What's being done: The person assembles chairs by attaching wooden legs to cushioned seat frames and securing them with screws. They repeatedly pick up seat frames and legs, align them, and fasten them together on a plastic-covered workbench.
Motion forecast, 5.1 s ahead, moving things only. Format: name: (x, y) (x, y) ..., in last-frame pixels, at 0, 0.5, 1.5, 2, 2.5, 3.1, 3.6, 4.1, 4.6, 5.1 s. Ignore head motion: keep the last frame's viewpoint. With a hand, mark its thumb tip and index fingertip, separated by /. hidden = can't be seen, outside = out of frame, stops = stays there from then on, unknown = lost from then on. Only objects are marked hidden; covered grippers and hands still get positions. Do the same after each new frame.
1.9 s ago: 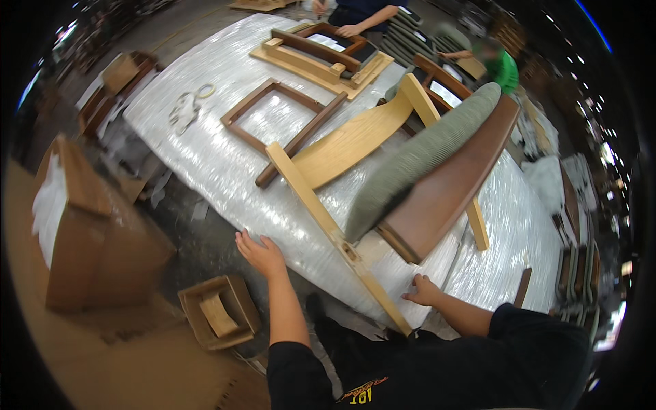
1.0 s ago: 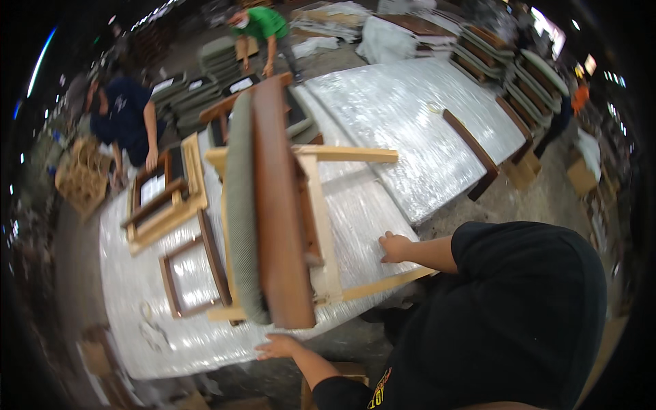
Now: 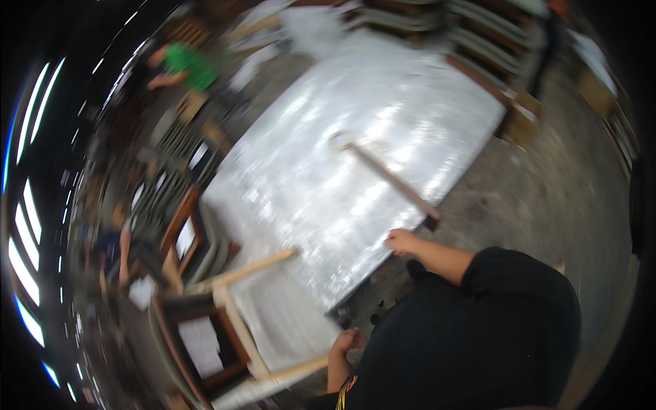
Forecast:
dark brown wooden leg piece: (395, 182) (395, 182) (395, 182) (395, 182) (395, 182) (395, 182) (395, 182) (385, 167) (389, 161) (389, 171)
left hand: (356, 331)/(359, 331) (339, 293)/(334, 292) (346, 212)/(335, 201) (361, 215)/(343, 207) (348, 220)/(333, 211) (406, 295)/(401, 291) (381, 306)/(383, 312) (363, 303)/(372, 305) (335, 240)/(342, 244) (381, 312)/(386, 313)
right hand: (384, 242)/(387, 243) (437, 229)/(439, 234) (466, 348)/(473, 346) (478, 338)/(484, 340) (472, 342)/(479, 341) (481, 318)/(480, 322) (510, 273)/(507, 276) (413, 207)/(422, 206) (405, 207)/(406, 195) (412, 200)/(414, 187)

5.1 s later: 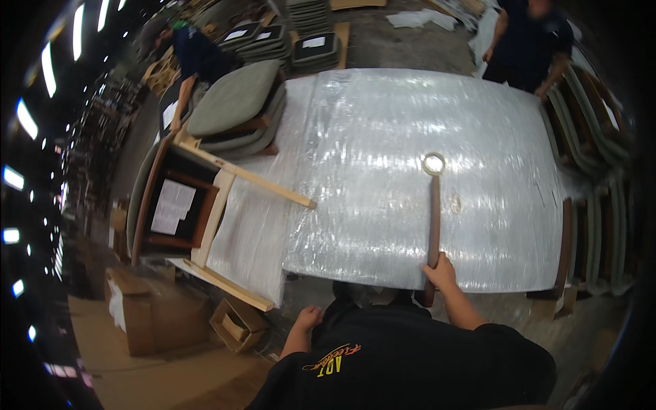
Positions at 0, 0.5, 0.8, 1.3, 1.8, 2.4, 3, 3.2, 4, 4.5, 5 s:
light wooden chair back frame: (212, 220) (212, 220) (216, 219) (214, 221) (222, 217) (242, 230) (211, 213) (168, 180) (139, 165) (147, 163) (131, 244)
green cushioned seat with brown frame: (169, 205) (169, 205) (166, 201) (164, 200) (165, 199) (178, 201) (133, 212) (107, 182) (90, 185) (103, 182) (97, 204)
dark brown wooden leg piece: (435, 234) (245, 301) stops
left hand: (317, 306)/(320, 310) (178, 272)/(188, 271) (174, 247)/(184, 243) (175, 252)/(183, 249) (192, 278)/(199, 275) (179, 257)/(192, 260) (177, 234)/(201, 239) (161, 218)/(184, 225) (125, 222)/(146, 222) (164, 300)/(182, 314) (135, 293)/(142, 292)
right hand: (426, 265)/(438, 258) (269, 212)/(276, 216) (208, 213)/(222, 216) (208, 213)/(218, 217) (216, 212)/(233, 219) (231, 208)/(259, 219) (180, 193)/(225, 198) (145, 169)/(181, 173) (131, 164)/(162, 167) (137, 167)/(167, 157) (167, 260)/(193, 269)

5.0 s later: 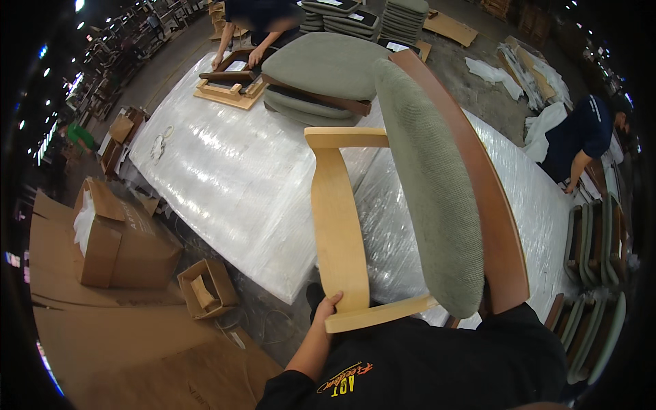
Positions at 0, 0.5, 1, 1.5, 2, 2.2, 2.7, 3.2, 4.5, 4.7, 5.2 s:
light wooden chair back frame: (354, 225) (254, 188) (251, 177) (241, 175) (228, 172) (217, 175) (215, 180) (235, 176) stops
green cushioned seat with brown frame: (451, 184) (301, 151) (213, 118) (192, 128) (176, 134) (163, 137) (166, 148) (183, 128) stops
small wooden jig block: (478, 181) (478, 181) (478, 181) (478, 181) (478, 181) (478, 181) (456, 186) (332, 195) (291, 95) (263, 46) (241, 54)
left hand: (341, 292)/(347, 289) (209, 233)/(221, 228) (197, 226)/(213, 226) (195, 228)/(216, 233) (252, 261)/(241, 256) (248, 271)/(238, 266) (255, 286)/(248, 299) (305, 194)/(309, 184) (232, 117)/(224, 88) (211, 68)/(209, 46) (205, 75)/(209, 54)
right hand: (449, 253)/(453, 260) (298, 182)/(305, 188) (230, 153)/(247, 163) (276, 179)/(284, 185) (343, 174)/(351, 169) (338, 175)/(342, 169) (440, 176)/(451, 167) (344, 195)/(347, 171) (288, 70)/(289, 67) (271, 27)/(266, 31) (250, 30)/(248, 36)

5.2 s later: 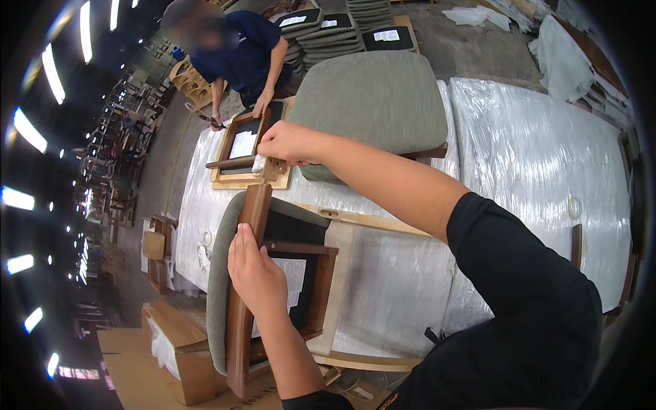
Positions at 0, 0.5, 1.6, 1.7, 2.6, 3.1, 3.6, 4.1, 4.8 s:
green cushioned seat with brown frame: (266, 282) (266, 282) (266, 282) (266, 282) (266, 282) (266, 282) (256, 291) (212, 316) (565, 239)
small wooden jig block: (269, 167) (263, 176) outside outside (234, 407) outside (297, 397) (364, 358) (365, 357)
left hand: (260, 250)/(245, 225) (262, 252)/(245, 225) (246, 405)/(233, 389) (248, 404)/(233, 388) (252, 395)/(235, 381) (259, 385)/(229, 378) (311, 391)/(304, 377) (377, 347)/(361, 343) (367, 344)/(355, 337)
right hand: (265, 151)/(267, 159) (260, 171)/(263, 179) (233, 304)/(229, 292) (234, 305)/(230, 293) (235, 301)/(232, 292) (236, 303)/(233, 291) (263, 283)/(242, 285) (202, 256)/(174, 262) (602, 223)/(607, 209)

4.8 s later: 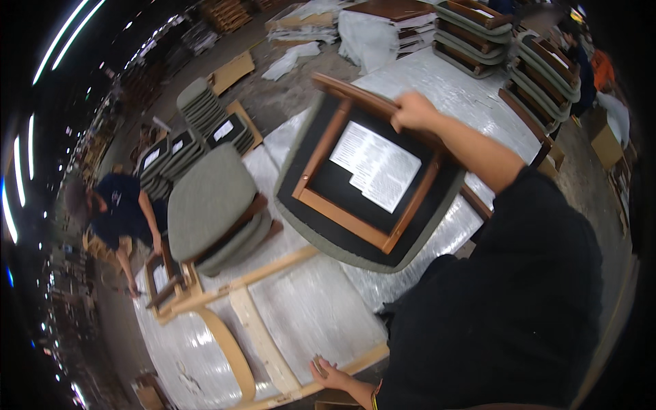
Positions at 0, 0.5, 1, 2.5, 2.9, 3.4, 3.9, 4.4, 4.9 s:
green cushioned seat with brown frame: (371, 172) (408, 88) (412, 88) (406, 85) stops
green cushioned seat with brown frame: (210, 203) (210, 203) (210, 203) (211, 207) (190, 194) (214, 280) (185, 356) (199, 354) (217, 350)
small wooden jig block: (320, 367) (346, 316) (351, 295) (330, 300) stops
left hand: (322, 360)/(312, 361) (341, 305)/(335, 309) (355, 283)/(346, 289) (340, 295)/(320, 298) (341, 292)/(319, 298) (274, 366)/(241, 392) outside outside outside
right hand: (398, 129)/(397, 115) (438, 91)/(444, 96) (435, 90)/(442, 97) (231, 168)/(233, 173) (197, 158)/(200, 154) (156, 203)/(150, 187) (113, 282)/(136, 273) (165, 282)/(182, 294) (186, 289)/(200, 295)

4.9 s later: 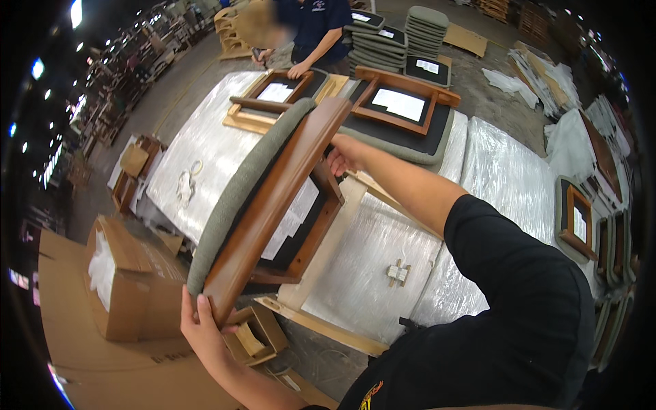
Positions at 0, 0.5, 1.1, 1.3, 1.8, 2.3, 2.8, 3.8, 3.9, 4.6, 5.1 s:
small wooden jig block: (398, 273) (398, 273) (400, 268) (401, 253) (386, 261) (362, 280) (392, 273) (343, 95) (343, 94) (333, 98) (251, 270)
left hand: (201, 296)/(186, 284) (216, 323)/(206, 312) (293, 303)/(272, 304) (288, 302)/(268, 304) (295, 304)/(270, 305) (349, 287)/(330, 272) (371, 252)/(349, 234) (289, 175)/(291, 140) (289, 175)/(291, 140) (295, 170)/(294, 138) (277, 277)/(215, 264)
right hand: (323, 131)/(319, 147) (378, 237)/(388, 229) (399, 278)/(410, 262) (397, 264)/(410, 248) (379, 275)/(384, 242) (390, 282)/(387, 236) (394, 269)/(375, 244) (337, 87)/(333, 91) (337, 87)/(333, 92) (335, 90)/(325, 88) (283, 220)/(265, 206)

